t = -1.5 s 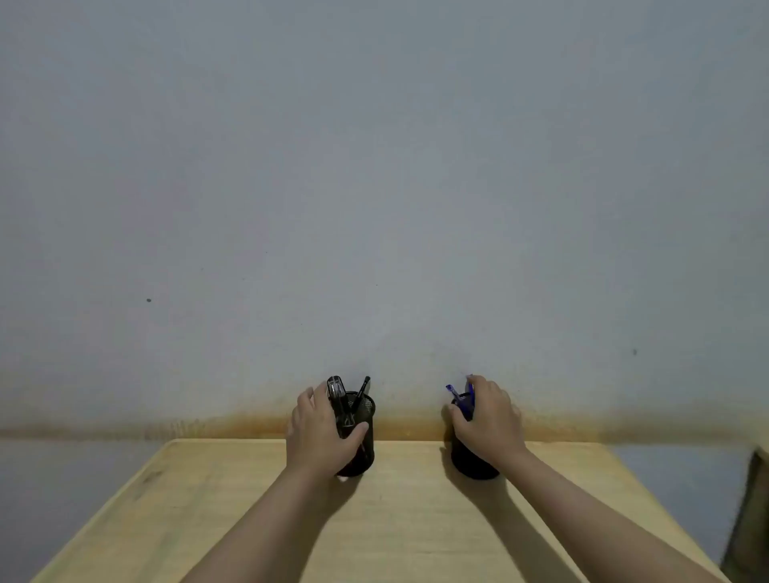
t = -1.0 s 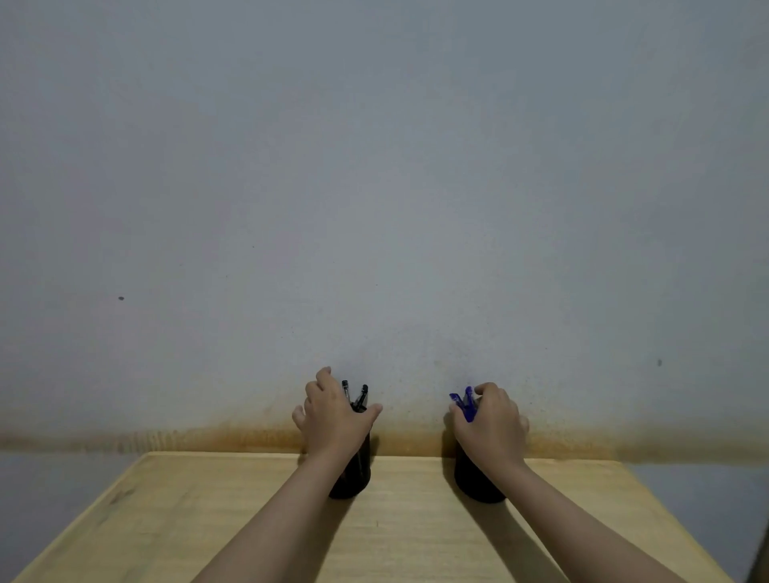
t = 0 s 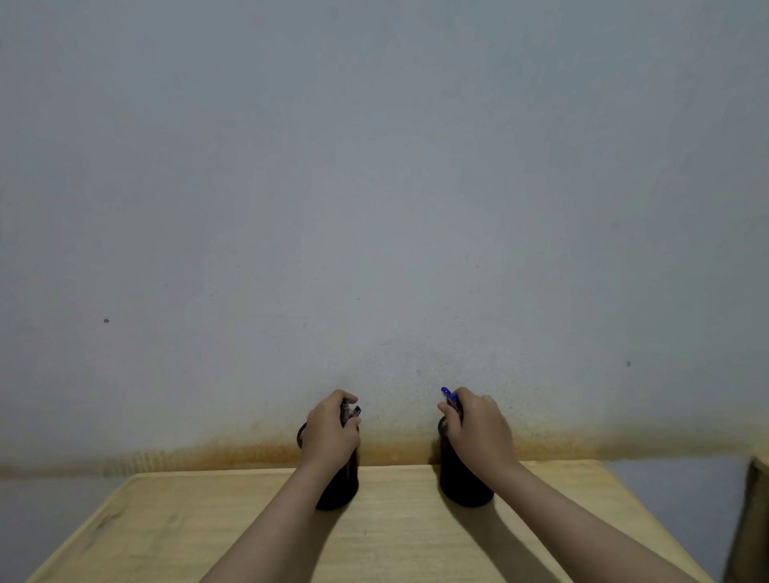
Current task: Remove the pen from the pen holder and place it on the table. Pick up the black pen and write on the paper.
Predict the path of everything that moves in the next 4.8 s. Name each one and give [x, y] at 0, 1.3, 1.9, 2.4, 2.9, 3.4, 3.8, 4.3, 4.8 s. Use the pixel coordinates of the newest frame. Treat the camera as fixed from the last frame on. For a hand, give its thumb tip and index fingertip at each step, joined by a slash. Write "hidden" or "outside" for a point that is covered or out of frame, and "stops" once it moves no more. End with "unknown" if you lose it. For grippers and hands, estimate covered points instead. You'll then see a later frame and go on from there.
bunch of black pens: [348, 414] [307, 560] [331, 562] stops
pair of blue pens: [452, 399] [444, 530] [447, 573] outside stops
left hand: [356, 416]/[358, 402] [282, 523]/[274, 496] [312, 566]/[299, 534] outside outside outside outside outside outside
right hand: [444, 399]/[456, 415] [467, 495]/[473, 478] [457, 542]/[471, 507] outside outside outside outside outside outside

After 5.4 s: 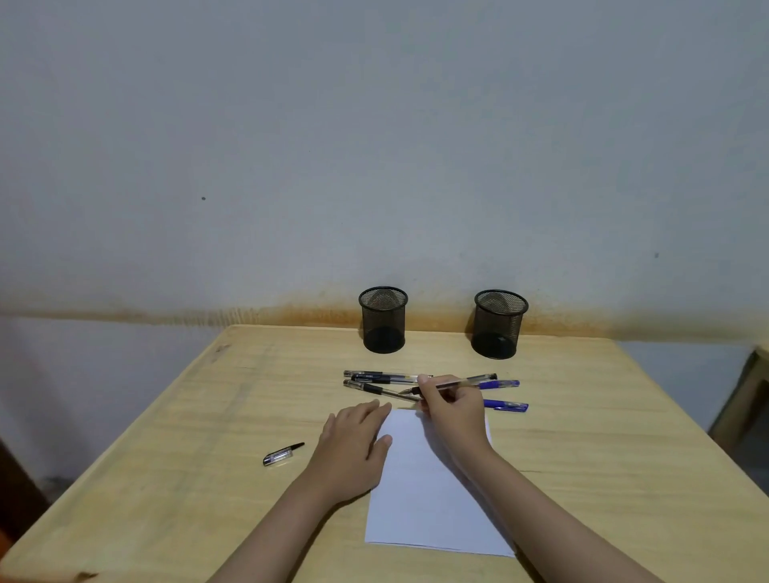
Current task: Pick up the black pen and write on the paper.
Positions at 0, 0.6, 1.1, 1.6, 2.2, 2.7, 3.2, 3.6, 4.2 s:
black pen: [449, 385] [442, 385] [437, 399] [425, 401] [426, 400] [432, 399] [437, 398] [429, 393] [419, 412]
clear pen cap with black clip: [282, 454] [282, 454] [282, 454] [282, 454] [282, 454] [282, 454] [282, 454] [294, 447] [337, 425]
left hand: [386, 432]/[388, 398] [393, 447]/[394, 413] [393, 453]/[388, 421] [392, 450]/[388, 415] [392, 453]/[388, 419] [392, 453]/[388, 419] [393, 452]/[387, 419] [307, 444]/[303, 419] [341, 431]/[344, 422]
right hand: [422, 373]/[422, 381] [409, 378]/[413, 385] [406, 399]/[416, 405] [396, 404]/[408, 407] [397, 405]/[409, 406] [403, 404]/[413, 405] [407, 398]/[415, 403] [389, 385]/[405, 398] [390, 409]/[394, 419]

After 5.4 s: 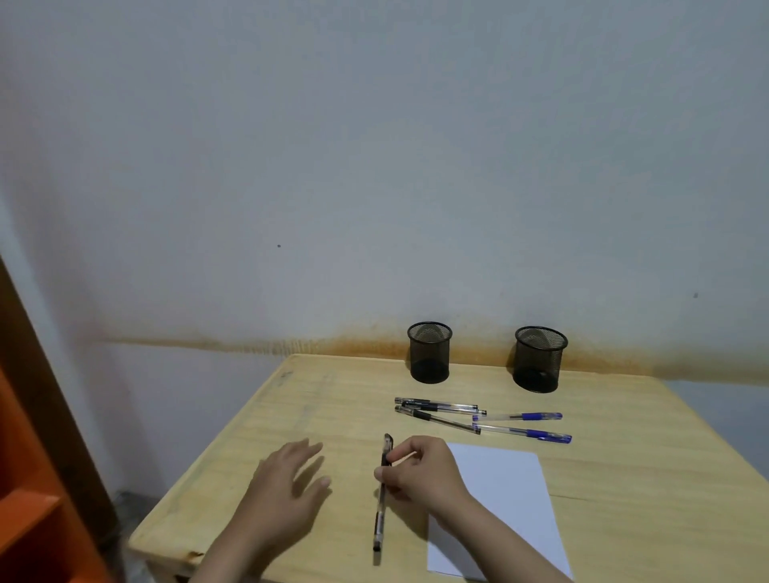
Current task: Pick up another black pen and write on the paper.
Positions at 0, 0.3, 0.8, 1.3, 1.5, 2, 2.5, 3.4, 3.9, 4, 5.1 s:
black pen: [382, 493] [349, 481] [344, 477] stops
black pen: [437, 420] [437, 420] [437, 420] [429, 418] [429, 410] [452, 465] [528, 461] [484, 502] [509, 476] [489, 487] [527, 419]
clear pen cap with black clip: hidden hidden hidden hidden hidden hidden hidden hidden [292, 466] [300, 472] [301, 485]
left hand: [333, 475]/[323, 442] [322, 478]/[311, 445] [319, 480]/[310, 448] [319, 481]/[310, 448] [320, 484]/[311, 450] [409, 473]/[410, 438] [464, 469]/[464, 454] [409, 476]/[413, 467] [293, 467]/[297, 459] [304, 472]/[306, 460] [443, 472]/[432, 436]
right hand: [374, 476]/[389, 467] [352, 467]/[351, 460] [380, 420]/[383, 425] [439, 410]/[437, 409] [436, 404]/[434, 405] [459, 466]/[458, 467] [464, 472]/[469, 456] [428, 488]/[426, 481] [446, 472]/[453, 471] [429, 485]/[437, 486] [479, 408]/[489, 421]

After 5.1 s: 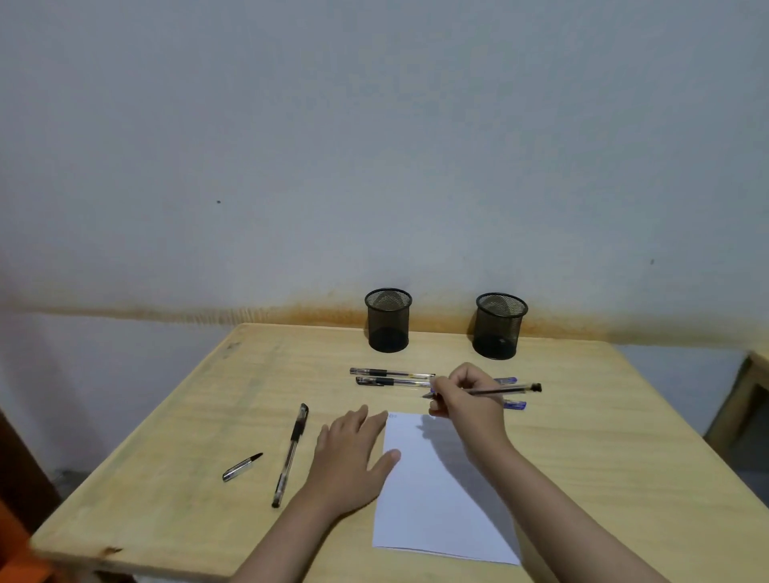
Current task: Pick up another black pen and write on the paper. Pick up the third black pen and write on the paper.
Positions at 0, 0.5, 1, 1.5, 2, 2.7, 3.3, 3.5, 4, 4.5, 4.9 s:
black pen: [483, 391] [443, 387] [440, 394] [440, 397] [440, 398] [445, 398] [455, 393] [444, 392] [423, 405] [411, 432] [419, 449]
clear pen cap with black clip: [242, 466] [242, 466] [242, 466] [242, 466] [242, 466] [242, 466] [242, 466] [242, 466] [237, 466] [289, 450] [351, 460]
left hand: [396, 445]/[387, 408] [393, 442]/[387, 404] [391, 447]/[388, 408] [391, 446]/[389, 402] [392, 445]/[391, 403] [391, 446]/[390, 404] [392, 444]/[388, 404] [382, 455]/[385, 425] [245, 462]/[239, 432] [295, 461]/[302, 444] [347, 473]/[355, 458]
right hand: [435, 379]/[445, 392] [404, 379]/[413, 391] [407, 394]/[415, 400] [413, 399]/[420, 404] [412, 400]/[420, 405] [418, 402]/[426, 406] [423, 376]/[430, 397] [407, 378]/[421, 395] [399, 397]/[398, 415] [391, 425]/[385, 434] [394, 445]/[391, 458]

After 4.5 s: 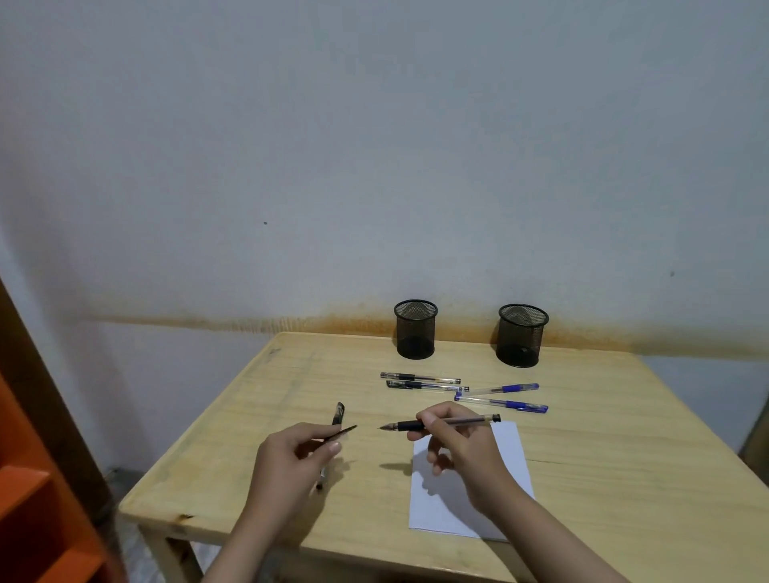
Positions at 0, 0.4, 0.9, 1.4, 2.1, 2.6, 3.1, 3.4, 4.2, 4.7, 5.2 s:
black pen: [440, 423] [447, 437] [481, 452] [563, 539] outside hidden hidden hidden hidden hidden hidden
black pen: [428, 386] [428, 386] [428, 386] [428, 386] [428, 386] [428, 386] [428, 386] [428, 386] [421, 386] [439, 411] [462, 405]
clear pen cap with black clip: [333, 436] [387, 445] hidden hidden hidden hidden hidden hidden hidden hidden hidden
left hand: [337, 447]/[344, 432] [384, 457]/[391, 442] [415, 450]/[428, 442] [504, 475]/[523, 454] outside outside [607, 488]/[607, 457] [445, 456]/[437, 428] [416, 449]/[401, 426] [405, 440]/[399, 395] [424, 426]/[435, 416]
right hand: [422, 417]/[417, 424] [425, 433]/[423, 444] [449, 451]/[450, 450] [533, 523]/[535, 492] outside outside [716, 545]/[715, 543] [543, 465]/[542, 462] [430, 380]/[427, 377] [452, 403]/[444, 398] [497, 414]/[532, 384]

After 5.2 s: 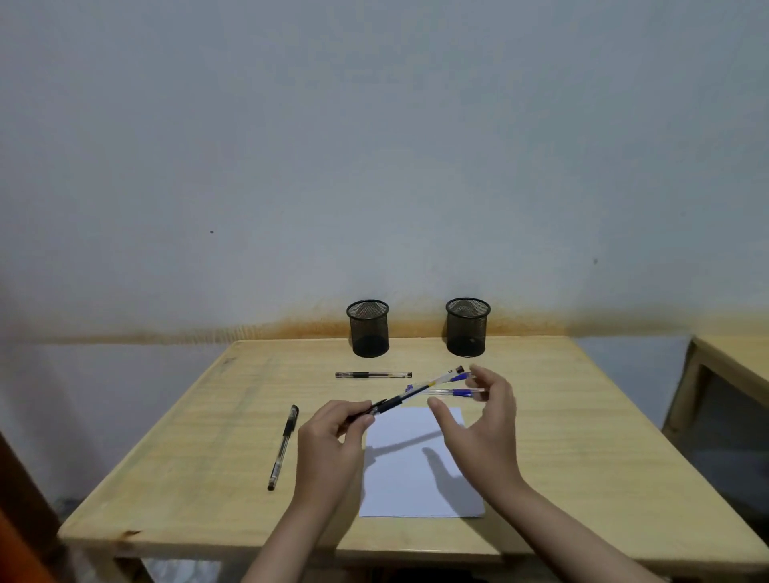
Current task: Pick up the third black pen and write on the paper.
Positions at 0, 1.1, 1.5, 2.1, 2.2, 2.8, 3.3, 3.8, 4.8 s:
black pen: [405, 396] [437, 409] [453, 408] [435, 380] [423, 378] [423, 386] stops
left hand: [367, 418]/[376, 407] [234, 458]/[235, 455] [290, 421]/[293, 406] [384, 436]/[375, 401] [383, 437]/[375, 401] [384, 438]/[375, 415] [382, 439]/[379, 410] stops
right hand: [433, 400]/[463, 369] [402, 408]/[404, 415] [416, 403]/[413, 396] [405, 373]/[405, 379] [395, 372]/[395, 377] [393, 387]/[396, 392] [390, 393]/[399, 394] [392, 396]/[401, 395] [396, 395]/[405, 396]

